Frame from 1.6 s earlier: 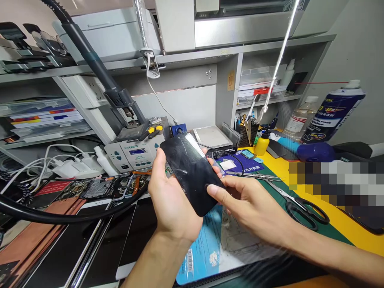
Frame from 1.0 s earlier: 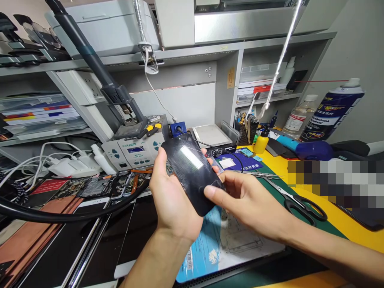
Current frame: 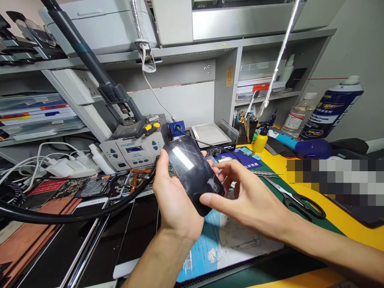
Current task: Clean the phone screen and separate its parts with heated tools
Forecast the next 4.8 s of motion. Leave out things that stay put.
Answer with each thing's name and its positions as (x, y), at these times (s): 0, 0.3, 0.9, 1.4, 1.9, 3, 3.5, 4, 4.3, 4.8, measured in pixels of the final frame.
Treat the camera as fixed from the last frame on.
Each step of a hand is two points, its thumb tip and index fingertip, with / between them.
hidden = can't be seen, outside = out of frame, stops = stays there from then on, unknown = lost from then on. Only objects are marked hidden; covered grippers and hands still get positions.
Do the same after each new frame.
black smartphone: (193, 174) (197, 177) (199, 177) (200, 179) (203, 179) (207, 181) (209, 181) stops
left hand: (169, 150)/(201, 150) (175, 152)/(208, 153) (176, 153)/(207, 151) (179, 152)/(210, 151) (181, 152)/(207, 148) (188, 151)/(210, 145) (189, 153)/(212, 149) (188, 152)/(209, 146) (188, 153)/(211, 148) (190, 153)/(212, 146)
right hand: (202, 195)/(213, 174) (204, 192)/(209, 173) (205, 196)/(206, 168) (210, 184)/(207, 176) (204, 198)/(205, 171) (217, 170)/(216, 180) (204, 192)/(208, 173) (219, 169)/(218, 182) (206, 195)/(207, 173) (216, 172)/(219, 184)

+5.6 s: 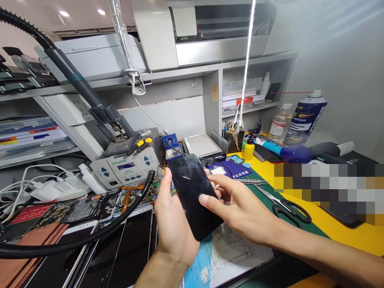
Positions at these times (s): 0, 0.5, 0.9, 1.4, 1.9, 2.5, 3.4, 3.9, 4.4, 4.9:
black smartphone: (196, 196) (193, 195) (192, 196) (191, 198) (188, 196) (191, 192) (187, 192) (186, 195) (184, 182) (191, 186)
left hand: (176, 169)/(203, 166) (172, 169)/(199, 164) (172, 170)/(200, 167) (172, 170)/(198, 166) (167, 169)/(199, 168) (166, 171)/(189, 162) (163, 167)/(197, 166) (167, 167)/(195, 167) (170, 165)/(196, 164) (174, 168)/(203, 168)
right hand: (201, 197)/(200, 195) (196, 220)/(193, 178) (202, 201)/(192, 188) (205, 190)/(191, 183) (202, 213)/(193, 184) (192, 224)/(195, 170) (212, 203)/(194, 172) (207, 190)/(207, 180) unknown

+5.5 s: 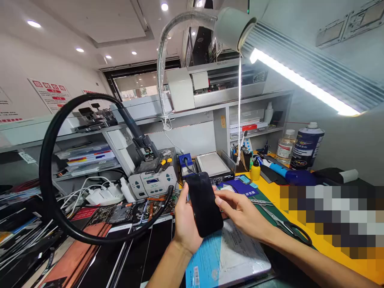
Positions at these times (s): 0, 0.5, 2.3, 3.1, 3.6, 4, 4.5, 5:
black smartphone: (203, 203) (205, 205) (205, 212) (201, 216) stops
left hand: (191, 184)/(212, 184) (194, 186)/(213, 184) (186, 193)/(215, 198) (185, 196)/(215, 202) (184, 196)/(213, 201) (185, 196)/(213, 202) (188, 197)/(211, 200) (188, 197)/(210, 198)
right hand: (216, 199)/(207, 196) (210, 225)/(209, 199) (231, 191)/(247, 209) (239, 190)/(251, 196) (241, 175)/(248, 189) (243, 178)/(251, 207) (245, 189)/(246, 197) (269, 147)/(270, 146)

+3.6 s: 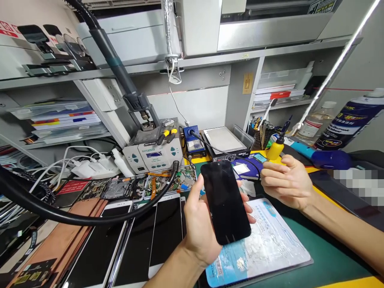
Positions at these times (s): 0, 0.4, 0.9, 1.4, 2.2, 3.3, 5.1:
black smartphone: (225, 202) (225, 201) (224, 199) (225, 201) (232, 209) (228, 203) (210, 191)
blue handheld tool with thin metal rod: (303, 150) (303, 150) (303, 150) (303, 150) (289, 141) (347, 135) hidden
left hand: (202, 175)/(241, 183) (203, 174)/(241, 184) (207, 176)/(237, 181) (210, 177)/(237, 179) (225, 181)/(249, 185) (217, 177)/(240, 180) (195, 164)/(225, 176)
right hand: (277, 153)/(289, 170) (277, 156)/(291, 191) (284, 169)/(287, 180) (317, 119)/(313, 118) (292, 142)/(294, 137) (354, 120)/(355, 115) unknown

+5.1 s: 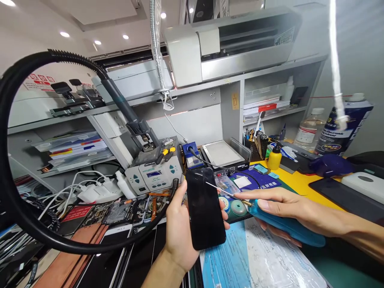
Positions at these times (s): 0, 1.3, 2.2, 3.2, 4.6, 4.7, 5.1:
black smartphone: (205, 208) (209, 212) (216, 216) (215, 214) (208, 210) (208, 209) (204, 206)
blue handheld tool with thin metal rod: hidden (276, 222) (273, 223) (271, 228) (269, 232) stops
left hand: (189, 181)/(219, 191) (196, 182)/(224, 197) (201, 187)/(234, 206) (198, 185)/(233, 199) (192, 182)/(224, 192) (190, 182)/(223, 191) (186, 180)/(218, 189)

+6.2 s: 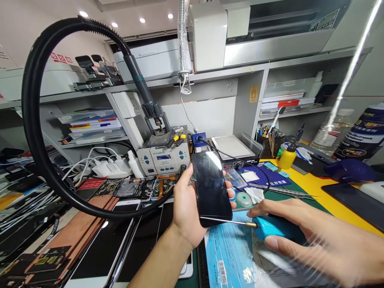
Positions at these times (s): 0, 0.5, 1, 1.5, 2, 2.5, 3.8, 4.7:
black smartphone: (211, 189) (208, 187) (204, 185) (203, 184) (204, 184) (207, 186) (214, 190) (216, 193)
blue handheld tool with thin metal rod: (275, 230) (275, 231) (276, 231) (278, 229) (278, 226) (278, 221) (280, 217) (282, 215)
left hand: (196, 163)/(226, 172) (194, 163)/(222, 171) (192, 163)/(214, 167) (197, 165)/(213, 165) (196, 165)/(217, 166) (193, 162)/(221, 167) (198, 164)/(229, 171) (201, 166)/(231, 177)
right hand: (268, 241)/(249, 214) (269, 242)/(250, 220) (269, 242)/(251, 219) (269, 235)/(252, 214) (270, 234)/(253, 212) (270, 227)/(251, 208) (269, 214)/(252, 200) (271, 207)/(254, 198)

